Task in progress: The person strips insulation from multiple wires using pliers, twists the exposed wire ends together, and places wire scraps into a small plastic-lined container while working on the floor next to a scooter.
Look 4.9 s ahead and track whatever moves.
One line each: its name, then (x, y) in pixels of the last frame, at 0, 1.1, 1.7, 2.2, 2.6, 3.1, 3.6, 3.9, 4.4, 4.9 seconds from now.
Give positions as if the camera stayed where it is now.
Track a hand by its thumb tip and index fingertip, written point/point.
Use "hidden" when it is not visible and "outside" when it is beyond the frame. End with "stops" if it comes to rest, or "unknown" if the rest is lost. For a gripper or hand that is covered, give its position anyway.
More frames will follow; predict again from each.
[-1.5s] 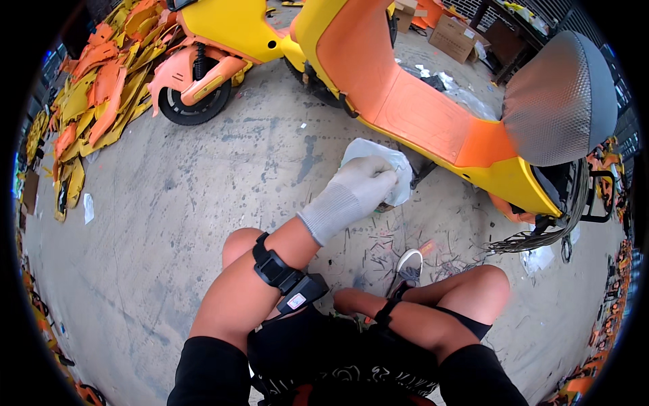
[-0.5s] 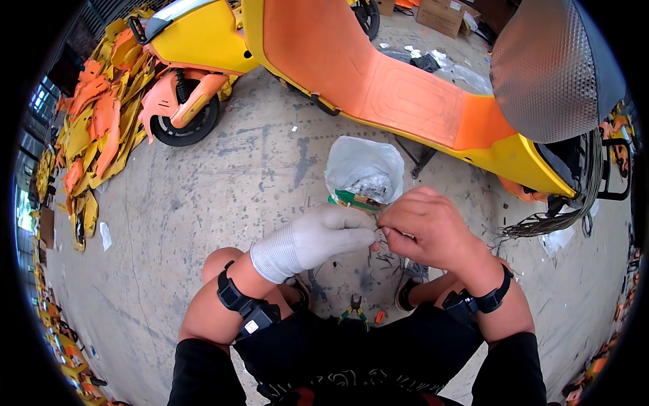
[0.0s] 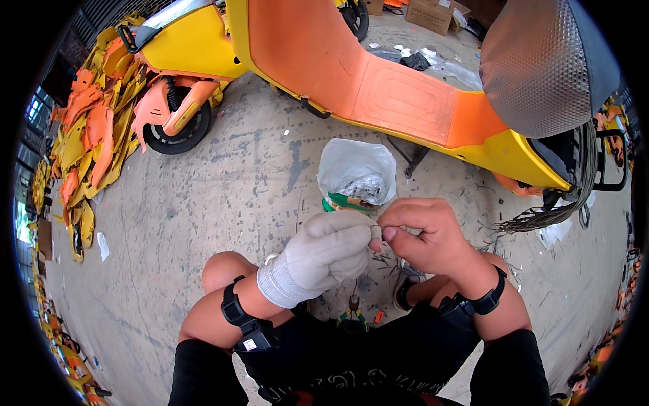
thin wire piece: (379, 227) (365, 226) (370, 235) (369, 237) (371, 238) (360, 212) (361, 216) (374, 201) (369, 235) (372, 255)
left hand: (362, 229)/(380, 241) (350, 231)/(363, 245) (354, 236)/(364, 254) (353, 236)/(362, 257) (352, 239)/(358, 261) (353, 224)/(361, 234) (367, 232)/(367, 225) (345, 211)/(340, 191) (358, 241)/(364, 232) (356, 266)/(357, 261)
right hand: (389, 234)/(381, 233) (384, 238)/(373, 224) (390, 242)/(384, 240) (395, 242)/(387, 241) (399, 242)/(391, 241) (400, 197)/(390, 182) (369, 220)/(357, 209) (391, 206)/(384, 210) (379, 240)/(376, 235) (380, 262)/(386, 263)

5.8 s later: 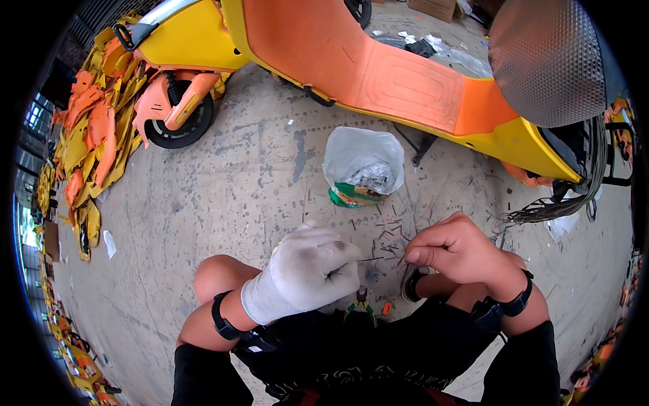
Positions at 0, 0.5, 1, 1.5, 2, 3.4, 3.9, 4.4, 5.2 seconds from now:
thin wire piece: (377, 259) (376, 265) (382, 260) (380, 252) (382, 269) (413, 229) (401, 219) (383, 224) (351, 185)
left hand: (351, 270)/(354, 264) (349, 282)/(364, 247) (372, 274)/(372, 260) (369, 264)/(375, 253) (362, 278)/(366, 271) (318, 223)/(330, 217) (319, 232)/(338, 206) (362, 238)/(365, 212) (341, 203)/(345, 207)
right hand: (407, 260)/(407, 258) (395, 256)/(398, 254) (389, 259)/(393, 256) (389, 258)/(395, 255) (397, 273)/(399, 269) (417, 230)/(421, 234) (416, 205)/(410, 220) (400, 203)/(385, 212) (395, 195)/(390, 202)

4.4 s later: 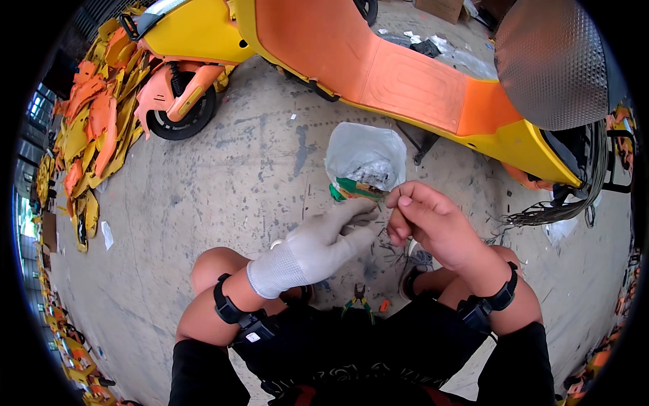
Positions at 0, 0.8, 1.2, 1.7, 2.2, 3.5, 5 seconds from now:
green and yellow pliers: (359, 300) (359, 300) (359, 300) hidden hidden (419, 171) (389, 207)
thin wire piece: (386, 218) (355, 179) (361, 166) (368, 150) (377, 145) (356, 135) (381, 169)
left hand: (365, 232)/(368, 207) (345, 196)/(348, 201) (352, 178)/(350, 173) (351, 189)/(354, 188) (353, 194)/(355, 191) (348, 176)/(356, 182) (358, 190)/(362, 206)
right hand: (404, 198)/(389, 207) (398, 191)/(393, 198) (354, 284)/(363, 284) (340, 307)/(345, 307) (342, 306)/(344, 302) (434, 224)/(414, 198) (404, 260)/(399, 248)

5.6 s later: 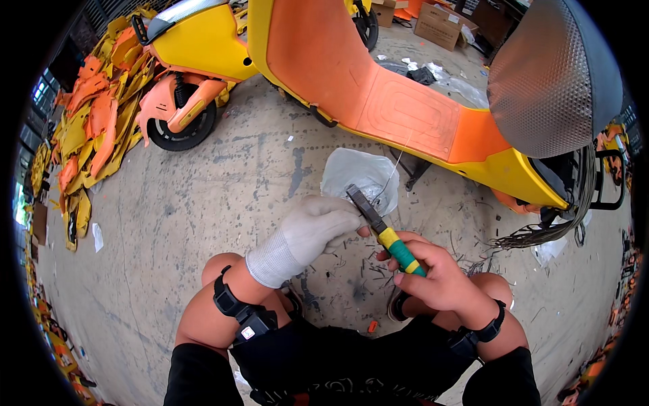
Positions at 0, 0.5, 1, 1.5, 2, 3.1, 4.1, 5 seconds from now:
green and yellow pliers: (385, 232) (392, 225) (380, 207) (361, 212) (370, 218) (377, 224) stops
thin wire piece: (386, 185) (386, 183) (379, 171) (374, 160) (371, 166) (382, 168) (385, 167) (395, 181)
left hand: (356, 217)/(360, 231) (355, 201)/(362, 222) (339, 163)/(350, 179) (291, 150)/(299, 138) (345, 191)/(343, 205) (349, 207)/(354, 219) (348, 207)/(352, 220) (346, 207)/(346, 222)
right hand: (397, 281)/(389, 267) (408, 266)/(396, 265) (382, 241)/(377, 239) (368, 254)/(367, 246) (382, 258)/(387, 248) (389, 266)/(397, 257) (390, 267)/(394, 258) (393, 271)/(382, 264)

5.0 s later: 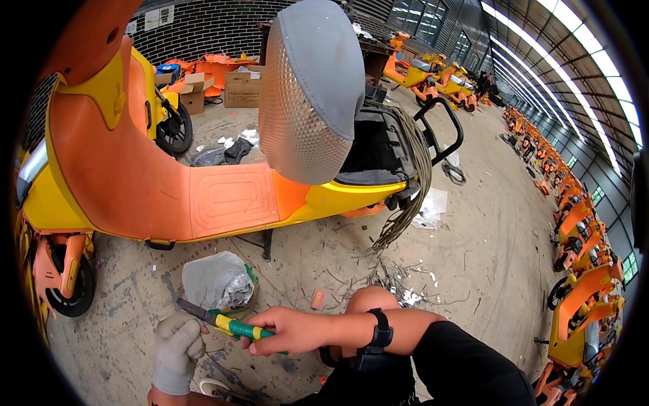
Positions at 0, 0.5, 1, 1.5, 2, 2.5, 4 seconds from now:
green and yellow pliers: (222, 323) (226, 323) (221, 323) (221, 325) (232, 316) (241, 309) (244, 319)
thin wire piece: (213, 284) (210, 291) (211, 292) (216, 298) (213, 273) (208, 289) hidden
left hand: (192, 323)/(200, 333) (188, 325)/(197, 335) (193, 323)/(202, 333) (188, 325)/(194, 338) (200, 324)/(215, 331) (200, 318)/(215, 325) (160, 299)/(172, 298)
right hand: (253, 352)/(246, 350) (253, 344)/(242, 348) (250, 351)/(246, 343) (252, 348)/(241, 348) (262, 338)/(247, 343) (262, 345)/(253, 335) (267, 340)/(270, 333)

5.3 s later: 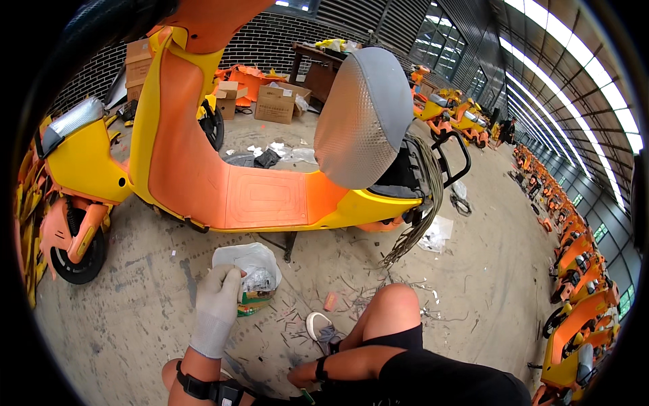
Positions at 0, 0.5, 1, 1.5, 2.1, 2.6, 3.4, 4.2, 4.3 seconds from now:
thin wire piece: (249, 267) (261, 289) (267, 308) (279, 310) (276, 299) (281, 294) (289, 281) (229, 288) (224, 284)
left hand: (236, 273)/(243, 279) (244, 285)/(243, 287) (262, 309)/(262, 313) (274, 314)/(277, 321) (259, 297)/(269, 307) (277, 298)/(282, 303) (277, 283)/(281, 293) (209, 282)/(225, 293) (205, 284)/(223, 292)
right hand: (306, 389)/(309, 388) (285, 301)/(279, 303) (275, 312)/(264, 298) (290, 310)/(288, 307) (298, 302)/(290, 298) (290, 296)/(286, 293) (298, 281)/(298, 286) (294, 296)/(290, 295) (295, 292)/(291, 292)

